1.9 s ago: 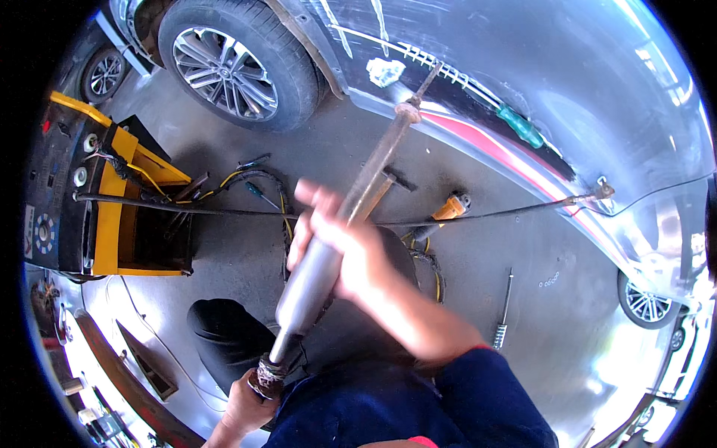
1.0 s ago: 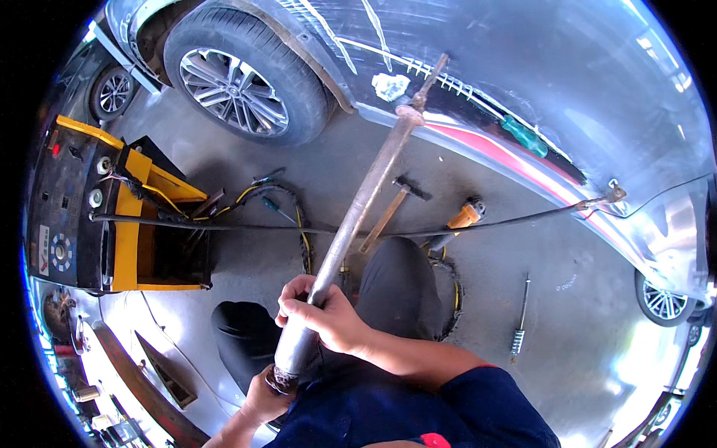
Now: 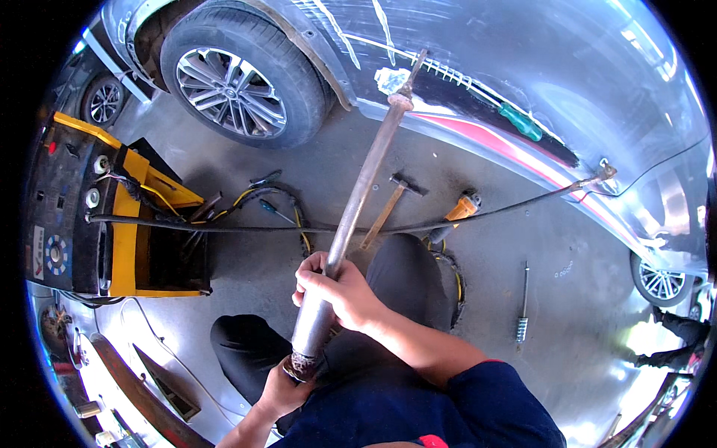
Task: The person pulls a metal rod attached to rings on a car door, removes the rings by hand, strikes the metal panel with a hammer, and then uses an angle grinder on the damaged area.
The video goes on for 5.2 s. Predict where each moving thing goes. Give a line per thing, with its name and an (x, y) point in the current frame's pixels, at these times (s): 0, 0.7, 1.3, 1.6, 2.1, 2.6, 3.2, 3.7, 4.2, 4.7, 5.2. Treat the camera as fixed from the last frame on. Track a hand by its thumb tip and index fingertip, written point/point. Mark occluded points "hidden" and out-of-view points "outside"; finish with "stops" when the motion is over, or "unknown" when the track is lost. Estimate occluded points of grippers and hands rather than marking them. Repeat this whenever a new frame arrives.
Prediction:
long steel slide hammer: (352, 215) (342, 228) (343, 221) (363, 205) (361, 213) (355, 221) (353, 213) (365, 216) (364, 225) (363, 252) (363, 224)
left hand: (314, 377)/(310, 363) (299, 389)/(291, 374) (295, 398)/(292, 384) (310, 389)/(305, 374) (313, 388)/(309, 377) (293, 399)/(287, 387) (301, 388)/(299, 377) (313, 389)/(309, 380) (312, 389)/(308, 377) (296, 423)/(291, 407) (296, 410)/(293, 402)
right hand: (300, 275)/(302, 275) (307, 236)/(303, 207) (292, 288)/(286, 277) (301, 298)/(295, 290) (308, 291)/(302, 288) (340, 204)/(333, 173) (300, 290)/(290, 268) (313, 293)/(300, 272) (311, 292)/(301, 275) (423, 120)/(385, 109) (307, 317)/(286, 287)

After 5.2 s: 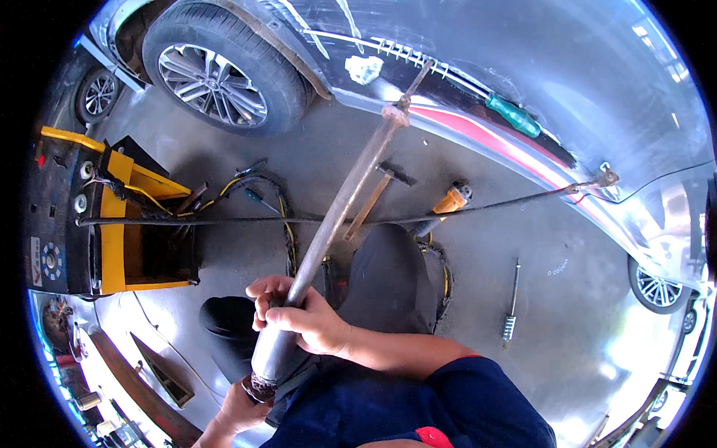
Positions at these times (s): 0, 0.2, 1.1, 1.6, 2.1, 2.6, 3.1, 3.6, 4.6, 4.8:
long steel slide hammer: (332, 222) (335, 218) (344, 212) (525, 293) (517, 292) (470, 295) stops
green-handled screwdriver: (472, 85) (472, 85) (472, 85) (472, 85) (472, 85) (472, 85) (510, 112) (584, 277) hidden hidden
left hand: (271, 400)/(269, 392) (274, 398)/(272, 390) (280, 391)/(273, 376) (340, 275)/(345, 257) (327, 23)/(325, 42) (371, 31)/(362, 54) (370, 41)/(383, 62) (378, 46)/(379, 59) (393, 45)/(375, 53) (397, 47)/(377, 53)
right hand: (268, 318)/(250, 288) (275, 307)/(256, 273) (270, 320)/(259, 310) (509, 278)/(484, 297) (497, 288)/(489, 295) (461, 262)/(454, 263) (574, 156)/(559, 159) (590, 280)/(585, 271) (446, 74)/(453, 95) (457, 77)/(447, 92)

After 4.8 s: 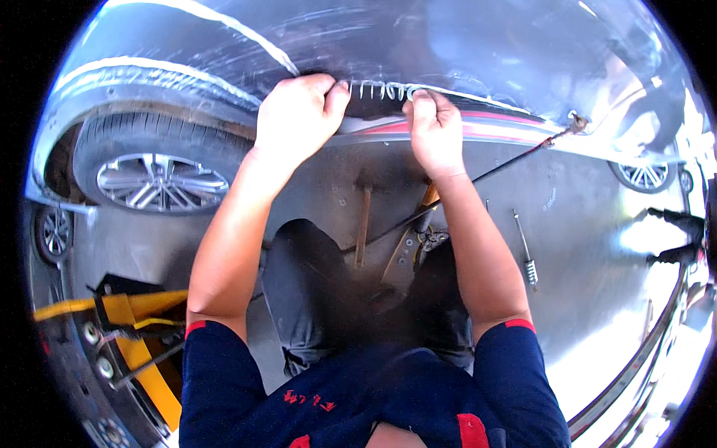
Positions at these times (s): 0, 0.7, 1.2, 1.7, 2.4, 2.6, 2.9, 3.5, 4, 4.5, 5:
bunch of metal pull rings: (385, 91) (368, 86) (366, 84) (365, 88) (361, 88) (367, 89) (355, 86) (358, 89) (353, 85) (346, 89) (343, 90)
left hand: (345, 84)/(324, 97) (349, 94)/(329, 109) (348, 97)/(327, 112) (350, 95)/(331, 107) stops
right hand: (413, 91)/(407, 108) (399, 92)/(410, 111) (393, 104)/(406, 106) (395, 103)/(385, 120) (388, 94)/(393, 116) (395, 102)/(377, 116) (374, 95)/(389, 108) (384, 95)/(371, 107) (360, 98)/(377, 104) (359, 98)/(365, 110) (372, 97)/(347, 117)

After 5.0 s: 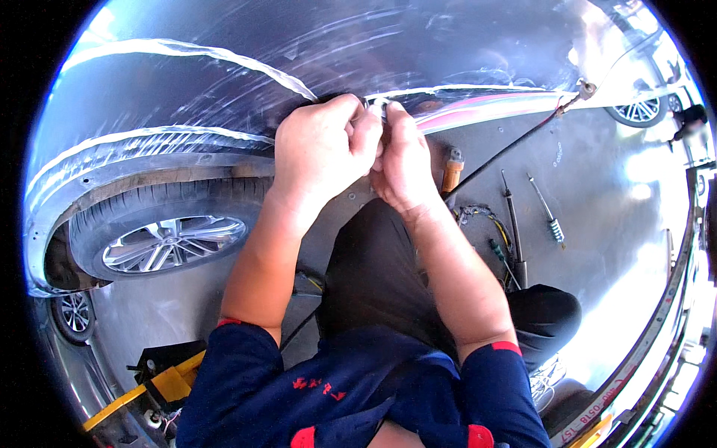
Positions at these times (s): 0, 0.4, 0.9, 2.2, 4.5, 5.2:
bunch of metal pull rings: (379, 108) (423, 152) (460, 200) (416, 222) (468, 223) (442, 218)
wooden-handled body hammer: (388, 193) (388, 193) (388, 193) (388, 193) (388, 193) (420, 211)
left hand: (370, 107)/(358, 125) (373, 99)/(365, 124) (431, 191)/(419, 209) (462, 57)/(511, 16) unknown
right hand: (395, 104)/(375, 131) (426, 142)/(405, 164) (438, 185)/(420, 207) (377, 211)/(369, 225) (463, 227)/(467, 221) (398, 229)/(400, 234)

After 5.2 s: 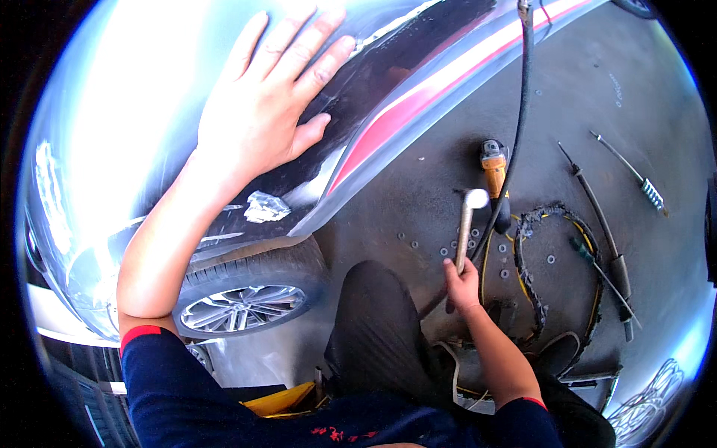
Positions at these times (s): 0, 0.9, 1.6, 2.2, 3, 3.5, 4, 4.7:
wooden-handled body hammer: (465, 233) (459, 120) (444, 126) (455, 121) (457, 129) (461, 140) (440, 133) (432, 126)
left hand: (317, 112)/(343, 32) (323, 112)/(312, 22) (331, 114)/(317, 23) (330, 115)/(318, 25) (330, 118)/(316, 28) (329, 121)/(316, 30) unknown
right hand: (446, 260)/(451, 265) (422, 160)/(430, 174) (419, 157)/(427, 175) (419, 168)/(428, 155) (418, 159)/(434, 158) (420, 163)/(429, 168) (418, 171)/(430, 170) (416, 168)/(427, 171)

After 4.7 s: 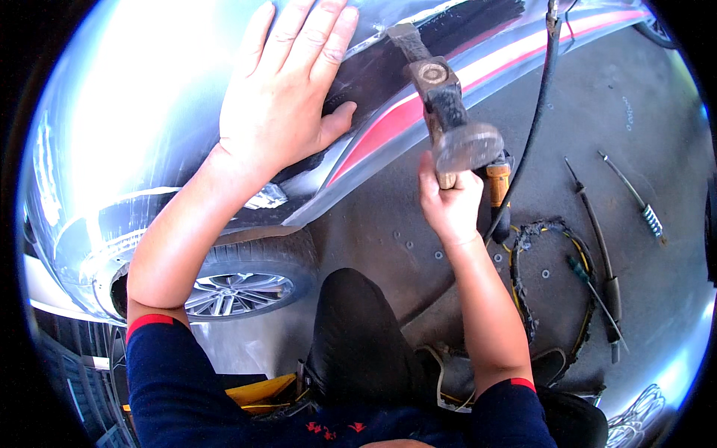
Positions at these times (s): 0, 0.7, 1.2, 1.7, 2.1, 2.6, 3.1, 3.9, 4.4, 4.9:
wooden-handled body hammer: (443, 129) (427, 264) (429, 270) (428, 269) (434, 273) (433, 278) (435, 280) (440, 280) (432, 285) (420, 280)
right hand: (421, 170)/(432, 174) (434, 294)/(444, 288) (439, 299)/(445, 291) (438, 298)/(445, 287) (444, 302)/(454, 281) (437, 306)/(450, 284) (434, 294)/(447, 283) (440, 294)/(452, 284) (428, 296)/(439, 289) (419, 293)/(427, 280)

